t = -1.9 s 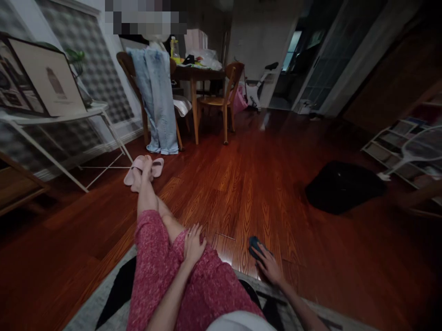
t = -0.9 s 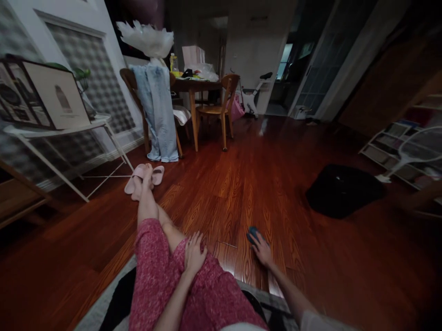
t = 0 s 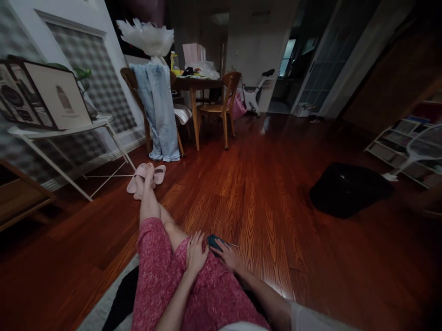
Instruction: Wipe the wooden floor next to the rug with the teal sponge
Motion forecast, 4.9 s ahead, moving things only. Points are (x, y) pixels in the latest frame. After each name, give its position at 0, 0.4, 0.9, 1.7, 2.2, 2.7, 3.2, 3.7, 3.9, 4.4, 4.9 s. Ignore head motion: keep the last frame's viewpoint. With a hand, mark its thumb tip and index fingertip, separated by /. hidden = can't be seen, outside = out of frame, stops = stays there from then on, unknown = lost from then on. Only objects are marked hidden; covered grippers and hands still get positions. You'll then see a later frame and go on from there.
teal sponge: (215, 243) (288, 248) (247, 244) (278, 245) (239, 242) (257, 236) (271, 254) (225, 237) (268, 241) (259, 251) (223, 232)
right hand: (217, 257)/(211, 246) (282, 252)/(282, 243) (244, 257)/(242, 245) (273, 251)/(271, 242) (235, 254)/(234, 242) (255, 246)/(252, 236) (262, 260)/(266, 250) (227, 250)/(222, 239) (265, 249)/(264, 240) (252, 260)/(254, 249) (225, 244)/(220, 234)

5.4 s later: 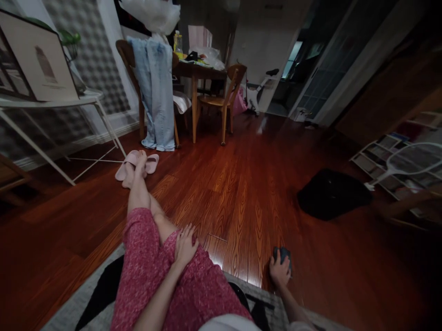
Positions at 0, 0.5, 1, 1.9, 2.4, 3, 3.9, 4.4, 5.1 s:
teal sponge: (282, 257) (206, 235) (258, 235) (219, 224) (271, 253) (201, 227) (227, 242) (223, 210) (190, 203)
left hand: (194, 238)/(196, 227) (194, 238)/(195, 227) (194, 239)/(195, 226) (193, 239)/(195, 226) (195, 239)/(197, 227) (194, 240)/(196, 226) (195, 241)/(196, 226) (185, 237)/(185, 227) (185, 237)/(186, 226)
right hand: (272, 257)/(278, 251) (203, 248)/(200, 237) (254, 241)/(254, 233) (219, 235)/(215, 226) (263, 256)/(266, 248) (200, 237)/(196, 229) (222, 251)/(223, 240) (217, 214)/(220, 208) (190, 211)/(187, 205)

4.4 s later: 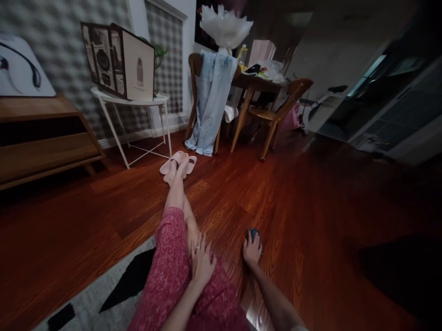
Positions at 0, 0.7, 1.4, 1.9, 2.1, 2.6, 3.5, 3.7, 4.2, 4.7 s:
teal sponge: (253, 237) (217, 216) (271, 269) (228, 254) (250, 278) (289, 299) outside (260, 276) (301, 308) (254, 272)
right hand: (245, 240)/(248, 232) (217, 225)/(214, 216) (261, 270)/(267, 262) (225, 267)/(221, 253) (248, 293)/(243, 277) (277, 300)/(282, 288) (296, 322)/(306, 313) (253, 286)/(255, 270) (295, 314)/(293, 300) (246, 283)/(248, 268)

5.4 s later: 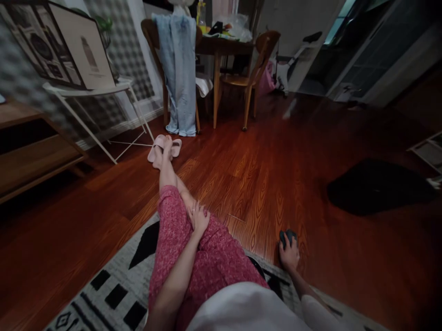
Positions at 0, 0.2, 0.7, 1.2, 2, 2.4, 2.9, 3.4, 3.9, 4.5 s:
teal sponge: (288, 239) (272, 229) (229, 209) (247, 221) (244, 192) (282, 224) (235, 216) (301, 249) (250, 227) (290, 246)
left hand: (205, 212)/(205, 206) (205, 212)/(205, 206) (204, 212)/(199, 201) (204, 211)/(196, 201) (203, 213)/(198, 202) (204, 212)/(197, 202) stops
right hand: (280, 242)/(283, 234) (263, 229)/(268, 223) (230, 218)/(226, 211) (244, 231)/(241, 221) (242, 198)/(241, 192) (273, 227)/(280, 220) (232, 225)/(229, 215) (292, 251)/(297, 244) (250, 236)/(248, 224) (279, 249)/(285, 241)

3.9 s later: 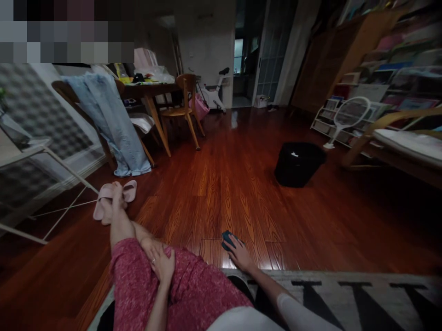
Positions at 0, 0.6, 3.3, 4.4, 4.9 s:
teal sponge: (229, 241) (267, 241) (230, 227) (193, 226) (216, 217)
right hand: (231, 251)/(225, 240) (259, 250)/(262, 239) (229, 237)/(226, 228) (194, 233)/(191, 224) (215, 223)/(214, 215)

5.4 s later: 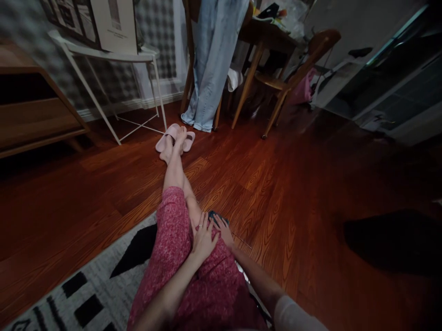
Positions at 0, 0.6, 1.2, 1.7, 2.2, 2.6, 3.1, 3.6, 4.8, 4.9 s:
teal sponge: (215, 219) (224, 206) (239, 215) (226, 220) (227, 210) (228, 203) (236, 193) (273, 224) (261, 252) (251, 246)
left hand: (216, 232)/(214, 219) (209, 224)/(202, 208) (208, 225)/(202, 210) (208, 224)/(203, 210) (207, 225)/(203, 210) (206, 224)/(202, 210) (207, 223)/(202, 209) (206, 223)/(202, 210) (237, 257)/(239, 249) (236, 256)/(239, 248)
right hand: (214, 229)/(209, 219) (219, 212)/(218, 203) (235, 222)/(233, 212) (225, 231)/(220, 222) unknown

